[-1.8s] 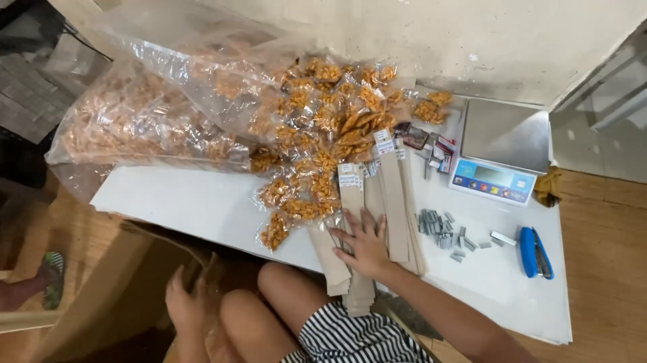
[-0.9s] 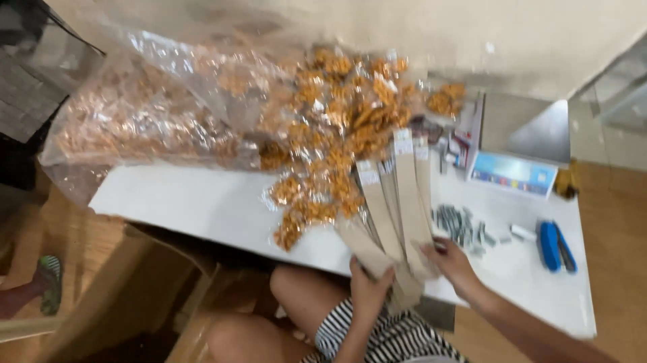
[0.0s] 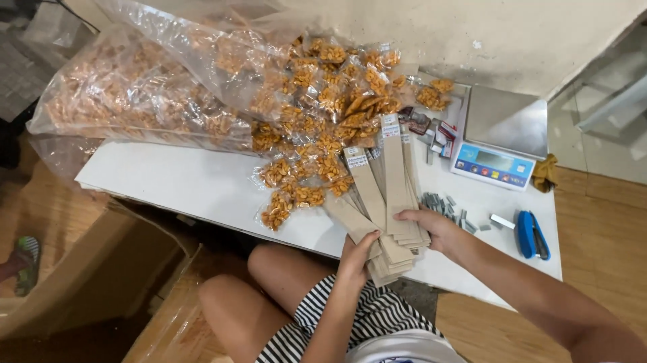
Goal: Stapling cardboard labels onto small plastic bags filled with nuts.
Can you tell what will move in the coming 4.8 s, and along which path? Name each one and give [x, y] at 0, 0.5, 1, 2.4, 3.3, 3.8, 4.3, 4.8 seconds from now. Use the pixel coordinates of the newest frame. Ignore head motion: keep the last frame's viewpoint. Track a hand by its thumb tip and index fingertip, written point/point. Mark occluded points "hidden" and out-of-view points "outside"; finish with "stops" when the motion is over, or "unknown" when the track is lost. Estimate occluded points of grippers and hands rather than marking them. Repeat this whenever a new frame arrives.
large stack of cardboard label strips: [382, 204] [413, 195] [439, 202] [189, 236] [197, 217] [206, 221] stops
single cardboard label strip: hidden [371, 229] [371, 229] [371, 229] [371, 229] [371, 229] [372, 226] [375, 216]
left hand: [382, 222]/[357, 223] [409, 218]/[400, 209] [445, 266]/[422, 230] [188, 260]/[165, 240] [196, 206]/[158, 198] [193, 203]/[165, 195] [217, 207]/[201, 203] [240, 255]/[228, 215]
right hand: [389, 218]/[404, 208] [431, 193]/[426, 174] [481, 235]/[489, 199] [225, 267]/[224, 251] [220, 240]/[231, 234] [238, 256]/[242, 249] [352, 257]/[370, 220] [362, 236]/[390, 204]

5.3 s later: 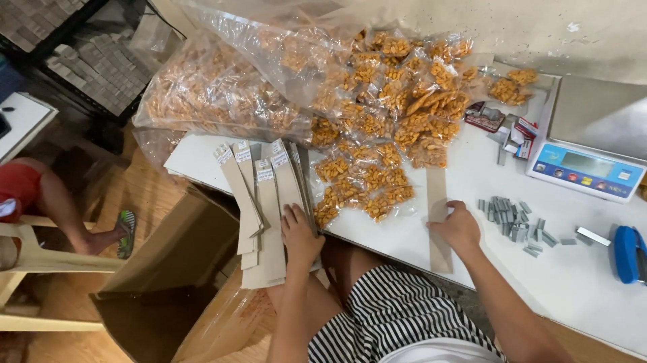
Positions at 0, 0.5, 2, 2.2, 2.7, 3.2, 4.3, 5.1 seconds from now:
large stack of cardboard label strips: [263, 212] [275, 218] stops
small bunch of cardboard label strips: [295, 202] [312, 197] [381, 271] [389, 273] [415, 288] [414, 287] [421, 279] [400, 314]
single cardboard label strip: [438, 217] [439, 217] [443, 255] [393, 295] [377, 309] [381, 291] [406, 299] hidden
blue stapler: [630, 255] [630, 255] [630, 255] [630, 255] [630, 255] [630, 255] [526, 200] [412, 243]
left hand: [320, 241]/[293, 206] [341, 238]/[314, 203] [373, 333]/[359, 292] [356, 306]/[363, 298] [368, 311]/[379, 310] [330, 260]/[305, 239] [403, 326]/[390, 288] [368, 269]/[348, 251]
right hand: [431, 226]/[451, 205] [429, 220]/[453, 196] [435, 279]/[433, 264] [372, 329]/[362, 315] [409, 340]/[407, 342] [537, 226]/[525, 220] [531, 206]/[509, 184] [407, 242]/[384, 221]

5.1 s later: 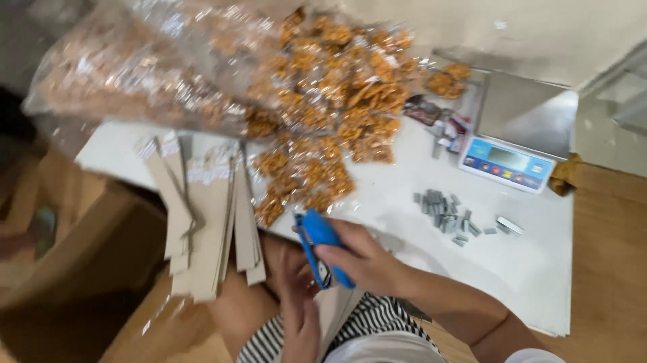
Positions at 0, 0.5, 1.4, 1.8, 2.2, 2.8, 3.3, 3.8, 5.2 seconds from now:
small bunch of cardboard label strips: [334, 313] [334, 313] [334, 313] [319, 315] [347, 315] [348, 304] stops
single cardboard label strip: hidden hidden hidden hidden hidden [283, 279] [269, 171] [266, 178] [273, 175]
blue stapler: [323, 249] [297, 262] [354, 285] [370, 244] [375, 221] [348, 178] [361, 188] [342, 218] [349, 203]
small bag of nuts: [317, 200] [317, 200] [317, 200] [317, 200] [317, 200] [326, 204] [340, 209] [342, 254] [335, 237]
left hand: [299, 268]/[281, 248] [289, 273]/[294, 247] [345, 288]/[339, 258] [351, 312]/[325, 285] [354, 321]/[351, 290] [270, 312]/[251, 304] [299, 207]/[286, 198] [305, 217]/[295, 205] [314, 223]/[304, 213]
right hand: [318, 249]/[300, 224] [340, 313]/[309, 232] [343, 272]/[345, 247] [362, 237]/[364, 217] [363, 222]/[358, 210] [345, 183]/[339, 166] [353, 209]/[345, 186] [337, 231]/[326, 213] [361, 213]/[352, 197]

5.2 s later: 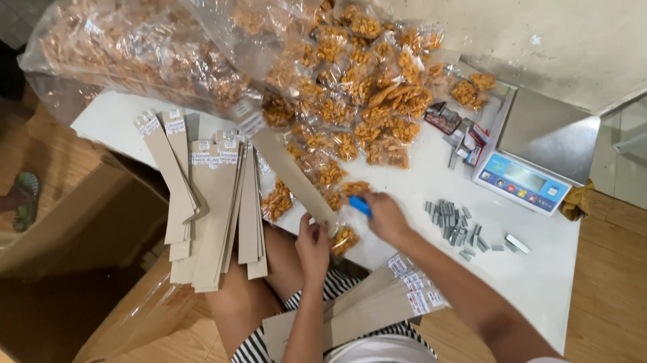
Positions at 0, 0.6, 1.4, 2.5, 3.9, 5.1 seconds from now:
single cardboard label strip: [287, 169] [297, 163] [305, 165] [304, 170] [305, 185] [302, 189]
blue stapler: [359, 206] [345, 196] [341, 181] [350, 172] [343, 183] [346, 188]
small bag of nuts: [344, 240] [347, 239] [358, 243] [367, 246] stops
small bag of nuts: [352, 191] [353, 208] [355, 235] [361, 235] stops
small bag of nuts: hidden hidden hidden hidden [329, 182] [344, 207]
left hand: [323, 223]/[313, 212] [326, 225]/[321, 211] [335, 226]/[336, 220] [336, 220]/[334, 211] [331, 217]/[322, 208] [311, 213]/[317, 203]
right hand: [371, 217]/[362, 199] [341, 211]/[337, 192] [329, 177]/[333, 192] [336, 184]/[345, 169] [337, 199]/[336, 178] [351, 195]/[335, 181]

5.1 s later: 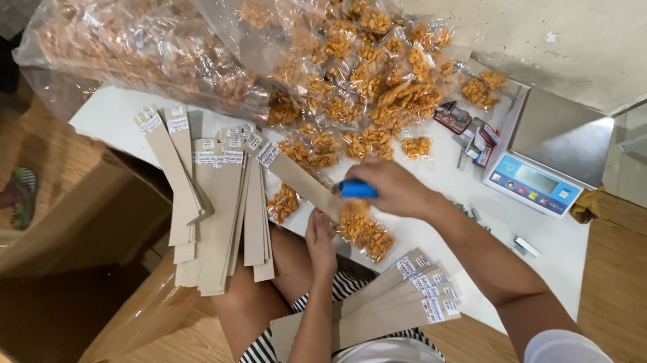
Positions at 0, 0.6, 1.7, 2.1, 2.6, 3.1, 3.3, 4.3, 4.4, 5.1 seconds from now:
single cardboard label strip: [308, 189] [305, 184] [309, 208] [307, 211] [308, 219] [305, 217] [307, 213] [315, 219] [314, 218] [308, 215]
blue stapler: [356, 190] [325, 169] [331, 185] [309, 183] [297, 180] [323, 188] [302, 196] [269, 154] [277, 152] [295, 176]
small bag of nuts: [354, 210] [348, 220] [346, 232] [347, 234] [348, 237] [349, 240] [353, 238] hidden hidden hidden
left hand: [317, 214]/[323, 203] [328, 219]/[324, 208] [303, 228]/[309, 214] [315, 229]/[310, 223] [316, 230]/[307, 225] [286, 229]/[295, 215] [306, 227]/[303, 215] [319, 227]/[311, 223] [317, 227]/[306, 219] [298, 229]/[289, 219]
right hand: [361, 197]/[344, 183] [306, 170]/[315, 162] [330, 208]/[323, 185] [293, 186]/[300, 178] [282, 194]/[293, 171] [326, 213]/[310, 192] [305, 216]/[290, 195] [276, 167]/[276, 148] [282, 164]/[276, 146] [287, 195]/[288, 170]

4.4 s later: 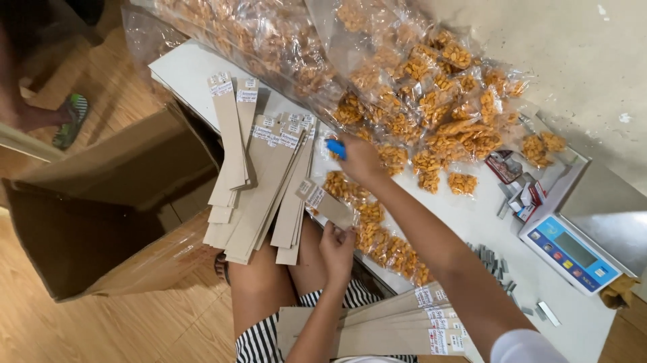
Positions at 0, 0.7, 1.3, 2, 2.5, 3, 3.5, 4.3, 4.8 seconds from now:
single cardboard label strip: [351, 220] [349, 215] [359, 221] [360, 227] [362, 225] [371, 233] [376, 234] [372, 236] [372, 238]
blue stapler: [336, 148] [349, 174] [361, 147] [399, 174] [359, 174] [352, 180] [393, 187] [338, 182] [331, 188]
small bag of nuts: hidden hidden hidden [368, 199] [366, 223] [372, 238] [382, 242] hidden hidden
small bag of nuts: hidden hidden hidden hidden [398, 185] [398, 185] [370, 221] [364, 234] [367, 241]
left hand: [351, 229]/[341, 219] [337, 225]/[330, 214] [348, 228]/[348, 218] [333, 222]/[331, 218] [344, 226]/[337, 216] [351, 227]/[345, 218] [333, 221]/[337, 217] [349, 225]/[336, 219] [349, 230]/[341, 223]
right hand: [338, 160]/[337, 143] [337, 190]/[343, 168] [353, 153]/[367, 139] [376, 189]/[385, 172] [343, 188]/[352, 165] [333, 183]/[340, 189] [378, 207]/[381, 185] [321, 187]/[327, 176] [313, 192]/[326, 201]

